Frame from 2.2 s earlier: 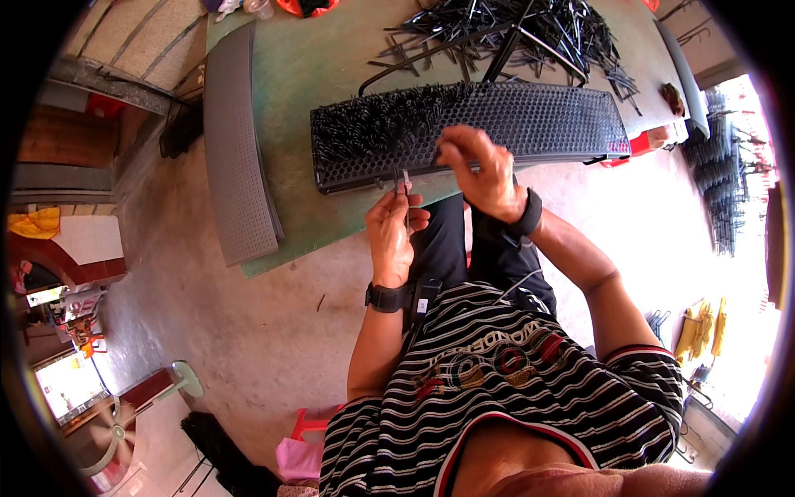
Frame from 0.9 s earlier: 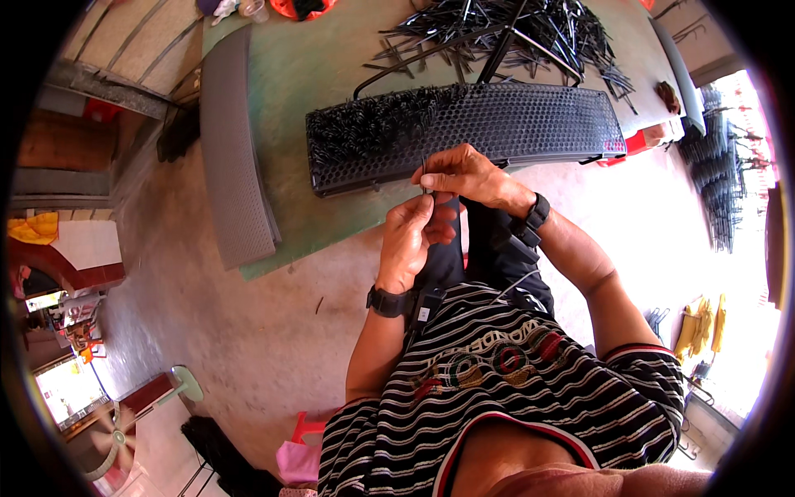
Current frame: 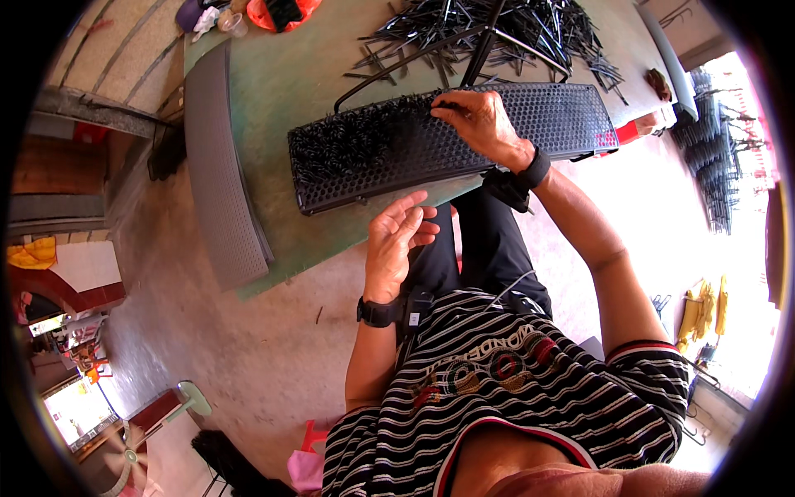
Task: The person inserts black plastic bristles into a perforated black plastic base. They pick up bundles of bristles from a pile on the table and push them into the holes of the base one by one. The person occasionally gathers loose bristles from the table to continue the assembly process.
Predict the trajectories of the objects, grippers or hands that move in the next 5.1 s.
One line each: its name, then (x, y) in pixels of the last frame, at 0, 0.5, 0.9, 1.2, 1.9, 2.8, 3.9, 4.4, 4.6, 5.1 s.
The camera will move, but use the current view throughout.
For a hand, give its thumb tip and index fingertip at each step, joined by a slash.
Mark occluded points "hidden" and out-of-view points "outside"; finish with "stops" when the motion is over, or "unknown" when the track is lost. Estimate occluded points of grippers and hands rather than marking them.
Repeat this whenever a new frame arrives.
left hand: (419, 208)/(425, 196) (416, 208)/(422, 196) (426, 210)/(426, 194) (454, 198)/(443, 175) (410, 180)/(402, 165) (407, 152)/(406, 138) (419, 138)/(417, 125) (421, 132)/(419, 114) (429, 123)/(418, 103) (422, 129)/(413, 109)
right hand: (439, 112)/(440, 104) (428, 112)/(431, 101) (481, 92)/(484, 77) (597, 119)/(608, 111) (585, 143)/(589, 146) (538, 69)/(556, 43) (545, 61)/(555, 50) (544, 62)/(555, 57) (546, 61)/(554, 55) (551, 61)/(557, 55)

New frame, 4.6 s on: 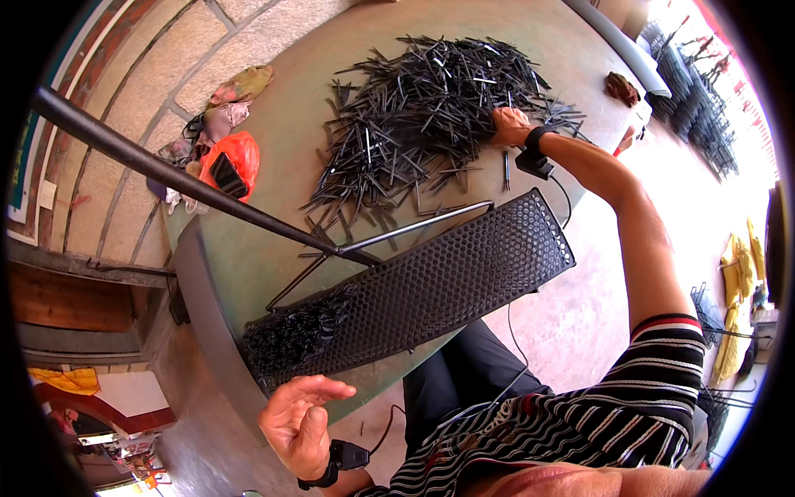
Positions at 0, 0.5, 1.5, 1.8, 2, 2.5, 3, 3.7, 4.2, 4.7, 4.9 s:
bundle of black plastic bristles: (492, 121) (492, 119) (469, 97) (425, 103) (420, 113) (420, 120) (418, 117) (380, 119) (393, 113) (403, 106) (439, 124)
left hand: (319, 407)/(315, 375) (323, 400)/(319, 370) (453, 72)/(473, 90) (401, 82)/(419, 93) (391, 92)/(394, 99) (383, 98)/(386, 103) (381, 93)/(385, 100) (367, 111)/(372, 113) (399, 92)/(395, 96) (414, 81)/(403, 85) (442, 96)/(442, 99)
right hand: (493, 141)/(500, 127) (497, 140)/(502, 128) (470, 93)/(479, 87) (442, 116)/(429, 102) (453, 123)/(441, 84) (462, 123)/(463, 115) (458, 118)/(461, 115) (486, 104)/(492, 114) (435, 112)/(444, 107) (484, 128)/(480, 127) (548, 142)/(522, 144)

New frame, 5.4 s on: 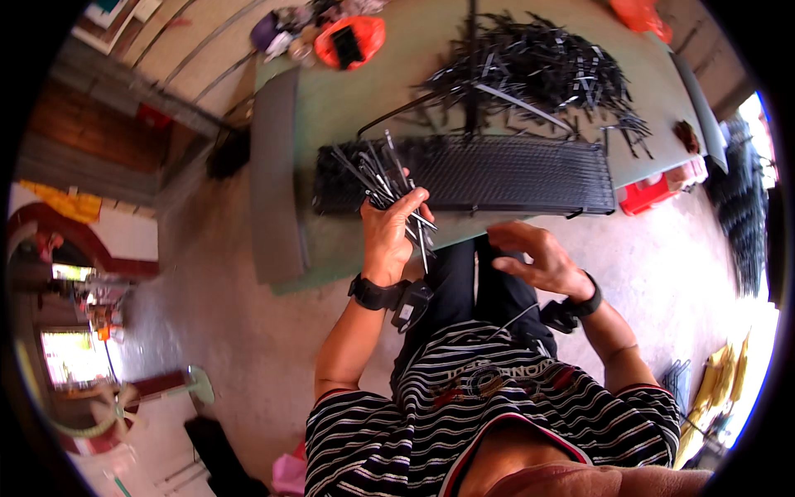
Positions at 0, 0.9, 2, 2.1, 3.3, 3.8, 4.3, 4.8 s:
perforated black base with metal frame: (467, 174) (467, 174) (467, 174) (467, 174) (461, 173) (444, 174) stops
bundle of black plastic bristles: (389, 190) (341, 229) (334, 247) (335, 246) (362, 271) (361, 280) (356, 282) (349, 280)
left hand: (423, 190)/(411, 172) (366, 234)/(342, 223) (346, 237)/(336, 228) (348, 237)/(338, 228) (372, 267)/(371, 245) (377, 281)/(377, 264) (372, 286)/(374, 268) (363, 283)/(366, 267)
right hand: (497, 262)/(492, 229) (325, 249)/(327, 216) (377, 241)/(378, 239) (375, 240)/(377, 237) (514, 182)/(524, 158) (461, 204)/(454, 196) (351, 225)/(355, 232) (354, 222)/(357, 224)

